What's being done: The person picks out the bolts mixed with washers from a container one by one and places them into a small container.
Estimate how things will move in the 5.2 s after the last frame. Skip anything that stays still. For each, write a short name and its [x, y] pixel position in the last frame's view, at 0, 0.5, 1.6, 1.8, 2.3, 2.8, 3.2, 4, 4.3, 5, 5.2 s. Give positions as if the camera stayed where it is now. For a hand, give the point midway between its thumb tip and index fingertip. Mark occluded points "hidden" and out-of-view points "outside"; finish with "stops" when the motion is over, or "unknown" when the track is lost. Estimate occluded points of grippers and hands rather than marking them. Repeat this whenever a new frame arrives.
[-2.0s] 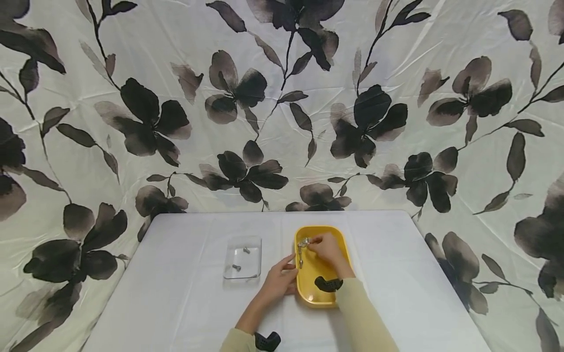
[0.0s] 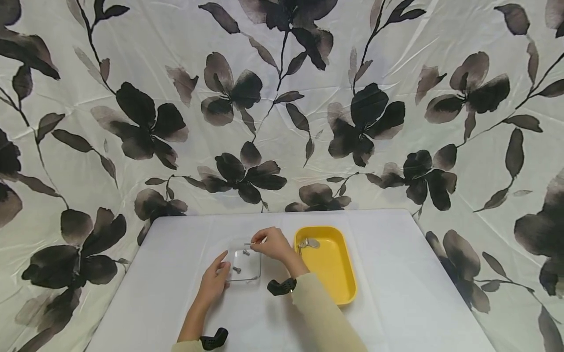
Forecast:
small metal bolt: [248, 244] [242, 252] [239, 265] stops
left hand: [221, 256] [221, 256] [221, 257] [219, 257] [216, 248] [236, 240] [255, 241] [285, 258] [290, 262] stops
right hand: [244, 244] [239, 251] [240, 250] [247, 246] [270, 232] [291, 234] [295, 245] [294, 259] [295, 259] [299, 257] [298, 255]

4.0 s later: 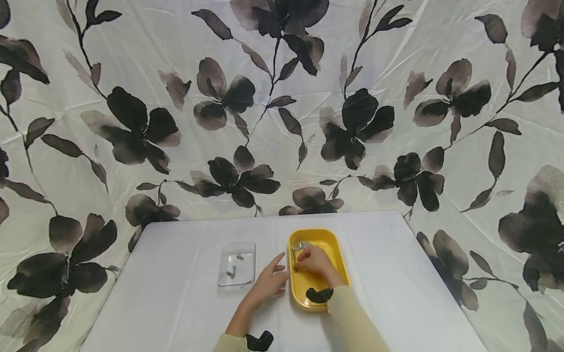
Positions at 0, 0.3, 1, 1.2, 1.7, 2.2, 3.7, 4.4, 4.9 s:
small metal bolt: [294, 265] [295, 264] [298, 258] [297, 258] [297, 258] [295, 247] [256, 238] [243, 246] [239, 250]
left hand: [279, 261] [284, 265] [286, 266] [285, 266] [285, 266] [285, 265] [211, 253] [213, 260] [214, 263]
right hand: [288, 262] [289, 262] [293, 260] [292, 258] [291, 257] [288, 248] [249, 239] [237, 247] [234, 250]

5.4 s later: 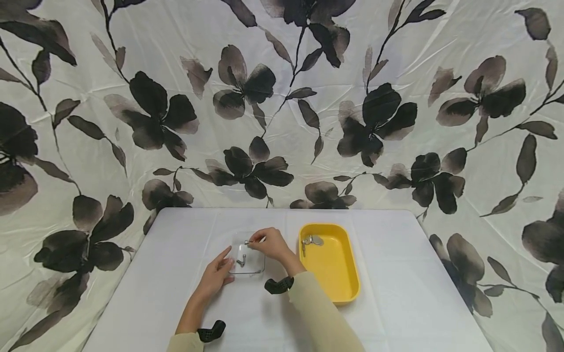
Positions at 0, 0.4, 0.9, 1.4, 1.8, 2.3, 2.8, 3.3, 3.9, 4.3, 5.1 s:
small metal bolt: [248, 242] [258, 255] stops
left hand: [225, 252] [225, 252] [225, 252] [220, 245] [237, 239] [259, 239] [276, 243] [288, 250] [294, 254] stops
right hand: [241, 243] [241, 244] [249, 242] [270, 232] [289, 230] [296, 238] [296, 246] [298, 248] [300, 250] [300, 251] [297, 241]

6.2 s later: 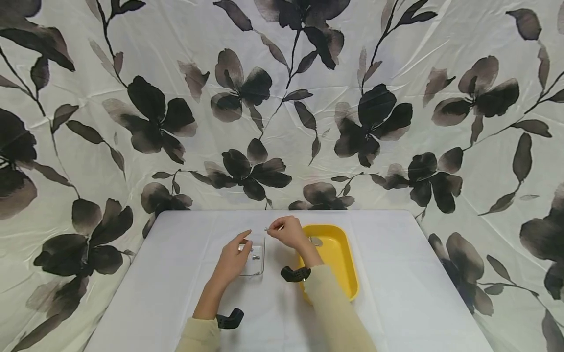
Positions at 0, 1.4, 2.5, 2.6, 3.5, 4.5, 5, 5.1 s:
small metal bolt: [267, 230] [247, 241] [244, 259] stops
left hand: [245, 234] [224, 248] [223, 248] [224, 248] [225, 241] [256, 235] [273, 236] [276, 238]
right hand: [261, 231] [242, 241] [245, 240] [247, 239] [270, 230] [295, 236] [297, 241] [297, 243]

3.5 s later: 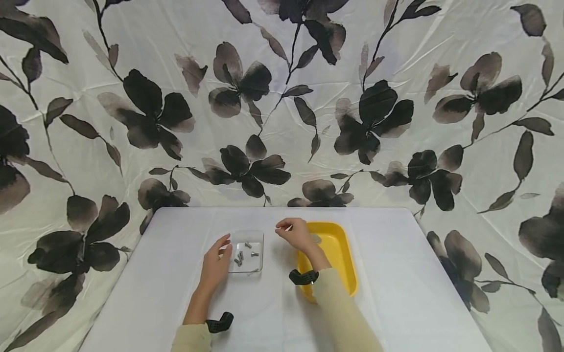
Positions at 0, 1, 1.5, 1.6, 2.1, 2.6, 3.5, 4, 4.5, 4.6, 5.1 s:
small metal bolt: [301, 245] [301, 245] [301, 245] [301, 245] [301, 245] [303, 244] [303, 241] [308, 236] [310, 229] [309, 228] [297, 222]
left hand: [224, 238] [255, 233] [272, 234] [275, 236] [285, 245] [290, 248] stops
right hand: [269, 228] [294, 234] [296, 239] [296, 241] [295, 244] [295, 244] [296, 243] [304, 239] [304, 232] [303, 229] [291, 225]

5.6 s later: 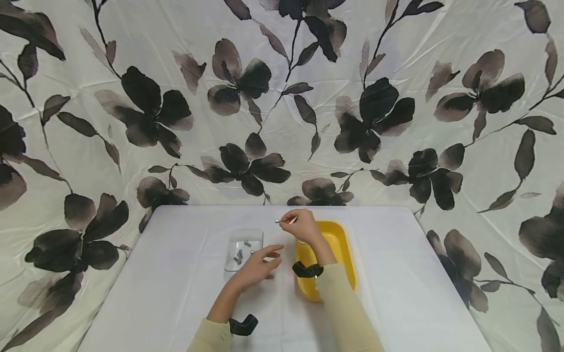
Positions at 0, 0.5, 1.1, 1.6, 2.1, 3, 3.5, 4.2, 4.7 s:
small metal bolt: [279, 222] [267, 225] [260, 228] [252, 235] [249, 239] [244, 248] [244, 248] [244, 248] hidden
left hand: [276, 250] [230, 239] [217, 241] [221, 244] [222, 246] [223, 246] [221, 243] [230, 232] [259, 234]
right hand: [273, 223] [262, 226] [254, 229] [247, 237] [244, 241] [242, 241] [251, 233] [278, 224] [293, 225]

